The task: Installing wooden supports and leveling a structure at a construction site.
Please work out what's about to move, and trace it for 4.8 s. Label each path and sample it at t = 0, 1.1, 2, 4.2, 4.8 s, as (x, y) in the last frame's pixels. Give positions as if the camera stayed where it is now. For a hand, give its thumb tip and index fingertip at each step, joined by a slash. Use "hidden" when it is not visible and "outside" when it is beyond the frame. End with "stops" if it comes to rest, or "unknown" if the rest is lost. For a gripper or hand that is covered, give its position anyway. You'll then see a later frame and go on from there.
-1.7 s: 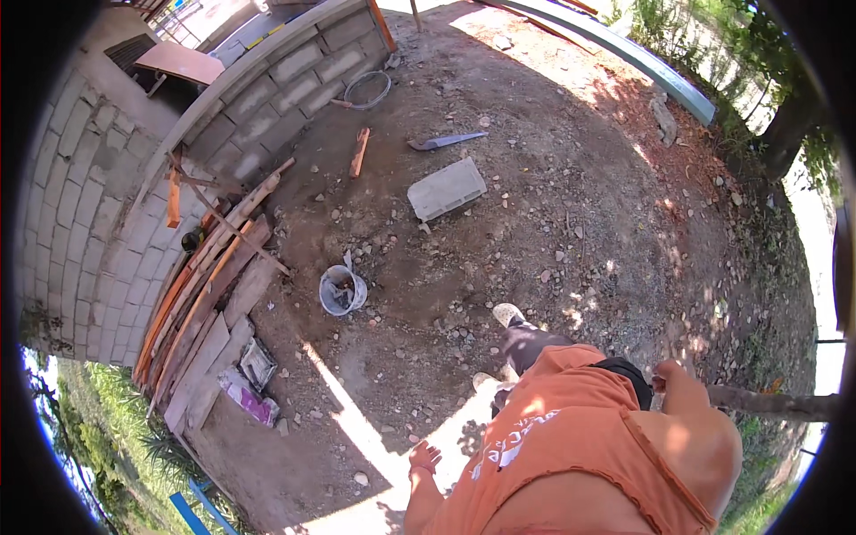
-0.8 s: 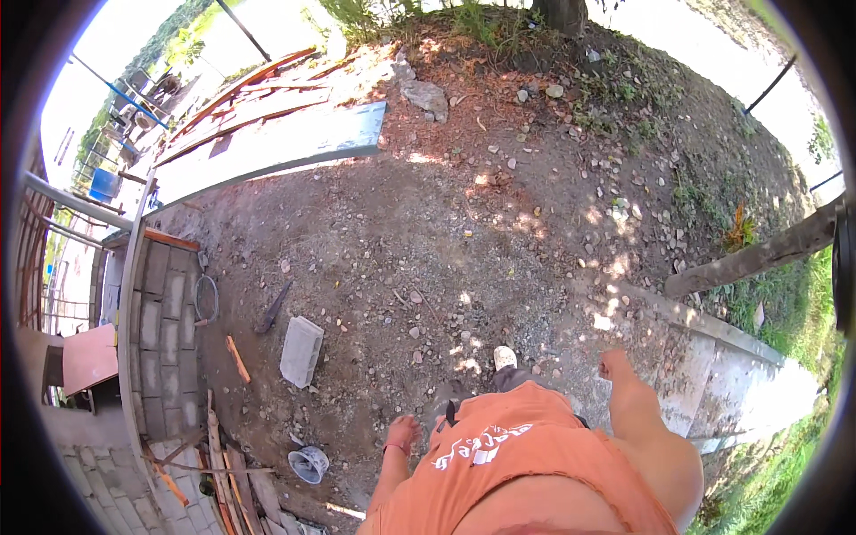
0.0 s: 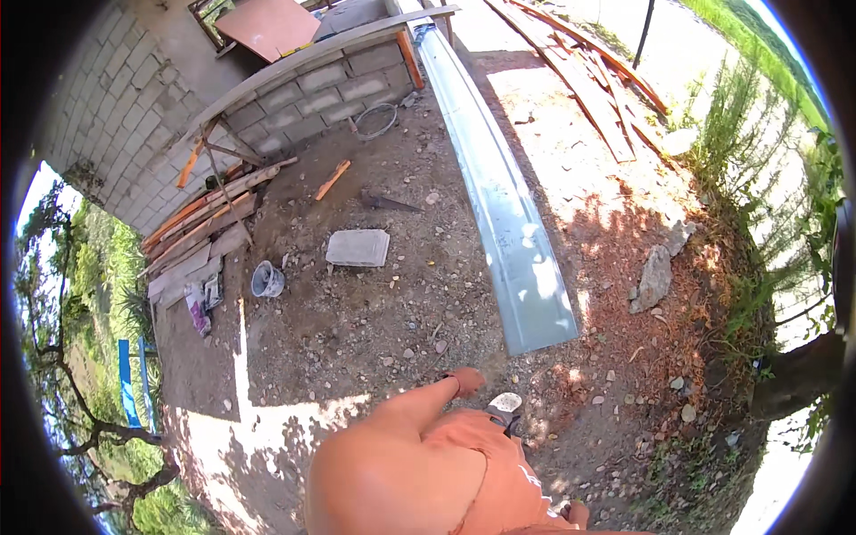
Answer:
left hand: (480, 386)/(481, 385) (548, 374)/(544, 379) (578, 197)/(578, 203) (597, 177)/(590, 184) (611, 117)/(608, 126)
right hand: (573, 498)/(570, 500) (673, 293)/(670, 295) (687, 276)/(686, 279) (692, 191)/(694, 190) (677, 155)/(678, 157)

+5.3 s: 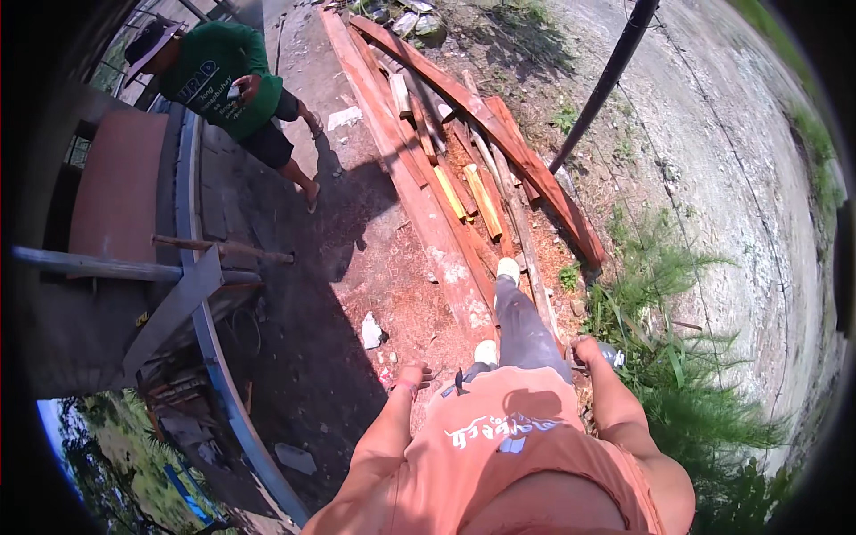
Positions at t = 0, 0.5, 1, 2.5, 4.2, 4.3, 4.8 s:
round wooden stick: hidden hidden hidden (466, 135) (350, 513) (358, 526) outside
left hand: (425, 362)/(429, 367) (425, 283)/(423, 286) (493, 211)/(491, 216) (432, 284)/(440, 289) (503, 413)/(511, 408) (498, 433)/(506, 427) (505, 503)/(507, 505)
right hand: (573, 343)/(572, 345) (541, 257)/(546, 261) (470, 178)/(475, 178) (526, 157)/(529, 152) (336, 509)/(330, 509) (344, 523)/(339, 524) outside

